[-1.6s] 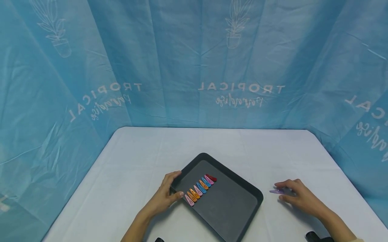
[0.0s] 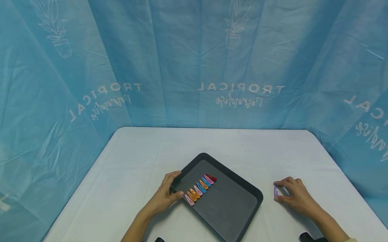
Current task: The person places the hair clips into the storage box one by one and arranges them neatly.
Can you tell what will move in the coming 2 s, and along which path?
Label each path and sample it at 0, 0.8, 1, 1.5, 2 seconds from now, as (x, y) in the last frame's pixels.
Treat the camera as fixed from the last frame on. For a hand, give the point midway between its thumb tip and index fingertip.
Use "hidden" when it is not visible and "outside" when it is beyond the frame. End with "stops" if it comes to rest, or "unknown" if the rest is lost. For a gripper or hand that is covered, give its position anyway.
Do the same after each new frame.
light purple snap hair clip: (276, 192) (242, 171) (231, 168) (218, 171) (215, 174)
right hand: (268, 191) (236, 170) (225, 167) (212, 169) (208, 173)

